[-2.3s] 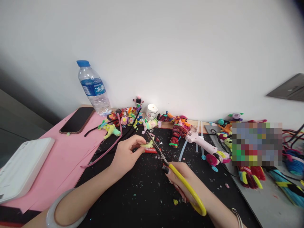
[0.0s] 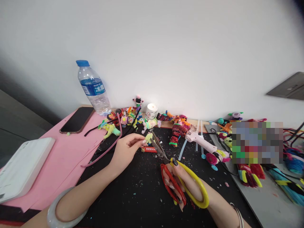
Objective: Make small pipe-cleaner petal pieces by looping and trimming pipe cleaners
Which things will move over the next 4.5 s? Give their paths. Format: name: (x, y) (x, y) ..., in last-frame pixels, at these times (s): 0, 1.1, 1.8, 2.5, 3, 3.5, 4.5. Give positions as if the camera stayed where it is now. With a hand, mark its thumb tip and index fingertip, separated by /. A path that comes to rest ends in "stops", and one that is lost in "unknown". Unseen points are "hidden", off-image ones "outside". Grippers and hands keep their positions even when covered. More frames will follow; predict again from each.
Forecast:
small yellow-green pipe cleaner piece: (149, 138) (150, 141) (148, 138) (144, 133) (145, 133) (147, 134) (151, 141)
right hand: (172, 162)/(170, 182) (169, 160)/(172, 179) (170, 155)/(174, 178) (172, 166)/(170, 187) (173, 164)/(173, 186) (172, 164)/(174, 187) (170, 157)/(170, 180)

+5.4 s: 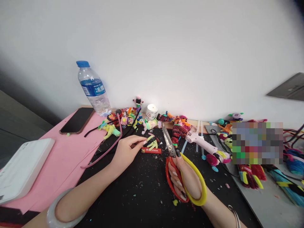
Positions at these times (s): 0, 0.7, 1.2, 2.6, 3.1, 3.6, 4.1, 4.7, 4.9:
scissors with red and yellow handles: (178, 165) (172, 168) (151, 179) (149, 175) stops
long pink pipe cleaner: (113, 146) (113, 146) hidden (173, 169) (187, 173) (192, 174) (196, 178) (199, 174) (199, 175)
small yellow-green pipe cleaner piece: (151, 138) (150, 142) (150, 142) (150, 142) (150, 142) (150, 142) (146, 136) (149, 145) (151, 147)
left hand: (145, 142)/(147, 141) (136, 133)/(140, 130) unknown
right hand: (174, 152)/(173, 174) (164, 176)/(175, 180) (160, 185)/(158, 180) (171, 168)/(159, 164) (169, 161)/(164, 160) (176, 156)/(168, 154) (177, 156)/(168, 156) (175, 153)/(172, 154) (174, 154)/(171, 155)

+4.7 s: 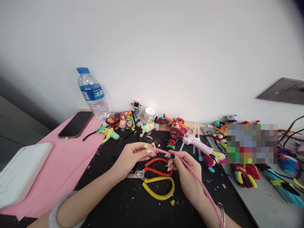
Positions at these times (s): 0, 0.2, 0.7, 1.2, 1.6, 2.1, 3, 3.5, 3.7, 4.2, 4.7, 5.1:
long pink pipe cleaner: (194, 174) (193, 175) (187, 180) (188, 184) (190, 187) (190, 187) (192, 187) (190, 156) (185, 156) (167, 152) (160, 151) (185, 143)
small yellow-green pipe cleaner piece: (147, 147) (148, 149) (148, 146) (149, 148) (149, 148) (149, 149) (147, 150) (155, 168) (156, 175) (157, 181) (156, 185) (144, 147)
left hand: (151, 150)/(153, 148) (153, 152)/(155, 150) (151, 150)/(153, 151) (153, 151)/(155, 155) (154, 151)/(155, 157) (155, 154)/(156, 158) (155, 154)/(153, 162) (162, 176)/(152, 181) (162, 185)/(152, 189) (162, 195)/(153, 198) (161, 199)/(151, 202) (149, 152)/(143, 162)
right hand: (172, 155)/(169, 155) (171, 155)/(168, 156) (165, 161)/(161, 162) (163, 165)/(157, 162) (163, 166)/(157, 166) (162, 166)/(157, 167) (159, 169)/(157, 170) (168, 165)/(170, 177) (167, 166)/(168, 178) (163, 175)/(167, 185) (157, 177)/(160, 191) (171, 162)/(170, 172)

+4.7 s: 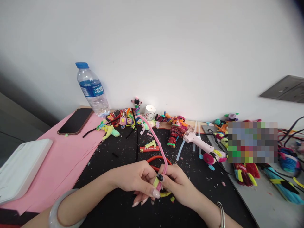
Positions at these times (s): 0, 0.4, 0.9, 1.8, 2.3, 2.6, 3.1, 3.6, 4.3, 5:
long pink pipe cleaner: (161, 148) (186, 140) (186, 138) (180, 141) (182, 149) (191, 167) (192, 183) (192, 184) (193, 183) (191, 180)
small yellow-green pipe cleaner piece: (156, 182) (145, 145) (145, 140) (145, 137) stops
left hand: (161, 196)/(152, 199) (149, 149)/(144, 159) (142, 144)/(139, 148) (158, 171)/(151, 175) (160, 173)/(159, 175) (161, 173)/(159, 176) (160, 161)/(156, 164) (159, 162)/(159, 162) (158, 159)/(156, 160) (159, 167)/(157, 167)
right hand: (158, 174)/(161, 188) (171, 159)/(170, 170) (171, 158)/(171, 168) (165, 162)/(166, 174) (168, 162)/(168, 174) (163, 165)/(164, 177) (167, 164)/(169, 175) (165, 167)/(169, 177) (166, 164)/(168, 176) (164, 165)/(165, 176)

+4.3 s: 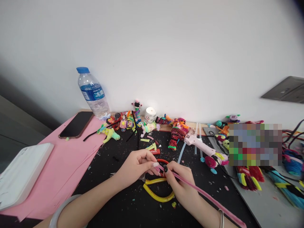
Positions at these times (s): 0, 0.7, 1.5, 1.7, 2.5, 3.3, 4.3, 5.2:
long pink pipe cleaner: (195, 188) (193, 185) (193, 171) (193, 173) (194, 176) (188, 188) (186, 176) (177, 172)
left hand: (159, 163)/(157, 164) (159, 171)/(158, 171) (157, 165)/(159, 161) (157, 166)/(157, 166) (160, 166)/(157, 166) (160, 163)/(159, 170) (164, 197)/(156, 199) (157, 198)/(151, 201)
right hand: (166, 168)/(169, 180) (165, 169)/(166, 181) (170, 164)/(169, 177) (168, 166)/(167, 177) (169, 166)/(167, 177) (165, 171)/(160, 176) (164, 174)/(170, 190) (178, 164)/(167, 181)

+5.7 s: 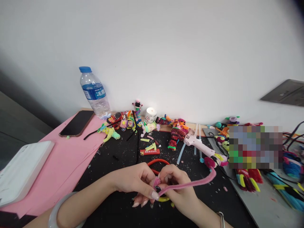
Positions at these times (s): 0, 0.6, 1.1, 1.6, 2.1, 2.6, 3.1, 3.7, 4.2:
long pink pipe cleaner: (183, 186) (184, 187) (183, 188) (186, 196) (175, 165) (171, 175) (172, 184) (186, 178) (185, 175)
left hand: (159, 198)/(152, 202) (158, 202)/(151, 205) (159, 205)/(153, 209) (157, 212)/(151, 213) (160, 185)/(153, 190) (161, 210)/(152, 212) (157, 218)/(150, 215) (161, 178)/(158, 180) (160, 177)/(159, 178)
right hand: (157, 183)/(160, 183) (155, 187)/(155, 188) (156, 191)/(157, 191) (157, 198)/(158, 196) (171, 175)/(165, 171) (160, 178)/(163, 193) (155, 191)/(162, 204) (168, 170)/(171, 184) (168, 168)/(170, 183)

